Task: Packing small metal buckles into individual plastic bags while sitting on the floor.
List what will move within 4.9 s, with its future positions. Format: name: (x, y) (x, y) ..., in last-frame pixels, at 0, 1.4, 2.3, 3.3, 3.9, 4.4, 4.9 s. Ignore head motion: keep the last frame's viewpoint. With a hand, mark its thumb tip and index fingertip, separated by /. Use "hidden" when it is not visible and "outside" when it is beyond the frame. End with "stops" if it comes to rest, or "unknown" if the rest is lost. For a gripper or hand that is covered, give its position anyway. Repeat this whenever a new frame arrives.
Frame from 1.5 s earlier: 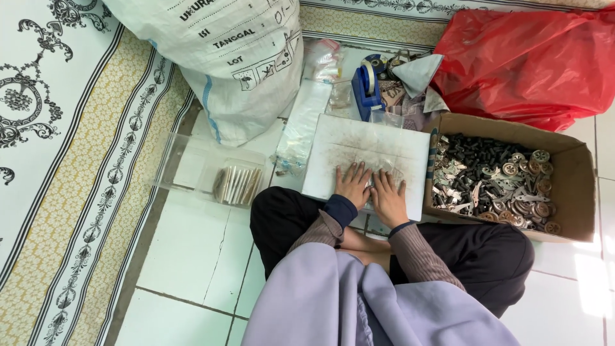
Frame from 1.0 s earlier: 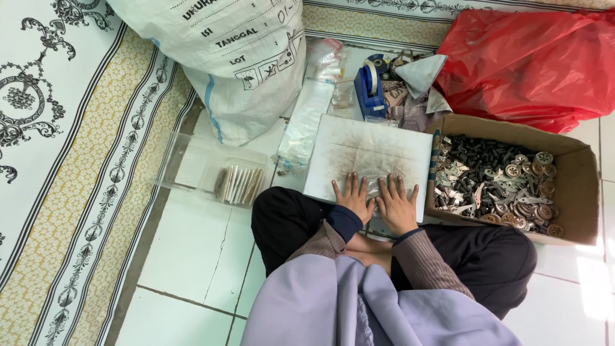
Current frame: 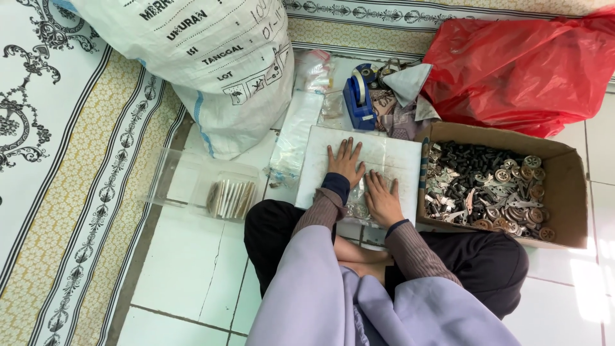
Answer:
left hand: (363, 162)/(361, 142) (357, 149)/(356, 140) (344, 152)/(346, 153) (349, 154)/(350, 153) (356, 156)/(350, 158) (353, 159)/(352, 156) (356, 163)/(351, 162)
right hand: (366, 191)/(365, 173) (376, 152)/(390, 136) (379, 163)/(374, 160) (382, 161)/(381, 158) (380, 158)/(382, 155) (379, 162)/(379, 158) (380, 166)/(378, 163)

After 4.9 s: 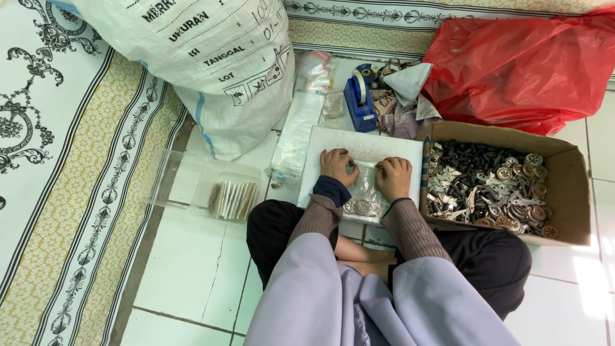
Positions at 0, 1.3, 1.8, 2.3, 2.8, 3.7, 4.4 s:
left hand: (356, 166)/(351, 165) (351, 168)/(352, 161) (350, 175)/(351, 175) (354, 177)/(352, 173) (352, 180)/(351, 173) (352, 187)/(348, 182) (350, 191)/(345, 192)
right hand: (381, 169)/(378, 166) (379, 177)/(379, 168) (381, 182)/(378, 180) (380, 183)/(379, 177) (381, 188)/(378, 185) (381, 191)/(380, 183) (378, 196)/(378, 193)

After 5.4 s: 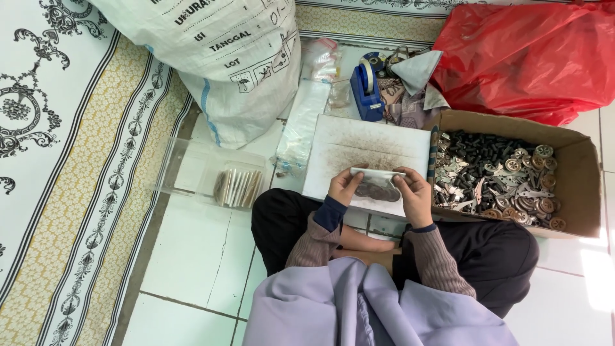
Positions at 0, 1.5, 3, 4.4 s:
clear plastic bag of metal buckles: (377, 185) (331, 165) (339, 164) (338, 163)
left hand: (363, 175)/(367, 169) (322, 158)/(322, 159) (332, 160)/(334, 161) (332, 160)/(333, 159)
right hand: (397, 178)/(395, 169) (387, 110)/(390, 106) (385, 117)/(389, 118) (396, 111)/(397, 110)

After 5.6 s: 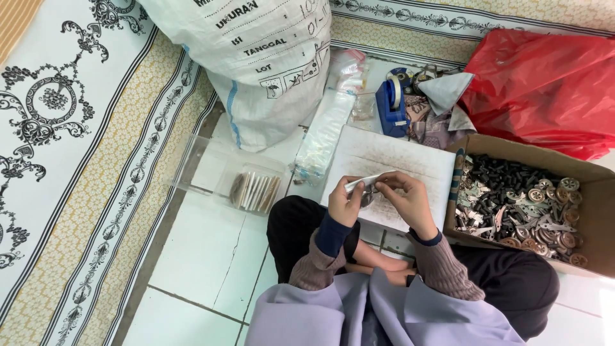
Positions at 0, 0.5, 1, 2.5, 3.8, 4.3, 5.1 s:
clear plastic bag of metal buckles: (368, 188) (369, 188) (380, 197) (393, 205) (391, 193) (361, 197) (240, 170)
left hand: (361, 183)/(363, 184) (366, 188)/(368, 187) (367, 191)/(371, 195) (402, 214)/(393, 191) (385, 194)/(384, 190) (359, 199)/(359, 194) (232, 176)/(230, 172)
right hand: (377, 184)/(376, 179) (377, 188)/(382, 180) (378, 202)/(397, 163) (399, 200)/(406, 181) (405, 199)/(407, 180) (378, 193)/(377, 187) (246, 163)/(242, 158)

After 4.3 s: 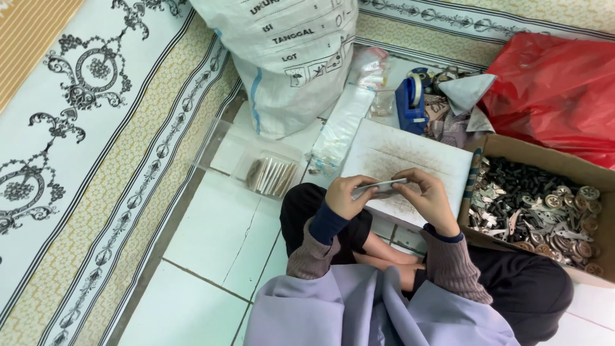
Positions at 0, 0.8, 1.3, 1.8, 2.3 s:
clear plastic bag of metal buckles: (379, 187) (258, 155) (268, 162) (272, 163) (275, 163)
left hand: (377, 188)/(377, 184) (250, 161)/(249, 157) (269, 168)/(256, 164) (272, 172)/(259, 163) (265, 167)/(261, 165)
right hand: (395, 185)/(394, 178) (264, 150)/(260, 145) (274, 159)/(273, 149) (280, 163)/(277, 156) (285, 160)/(286, 150)

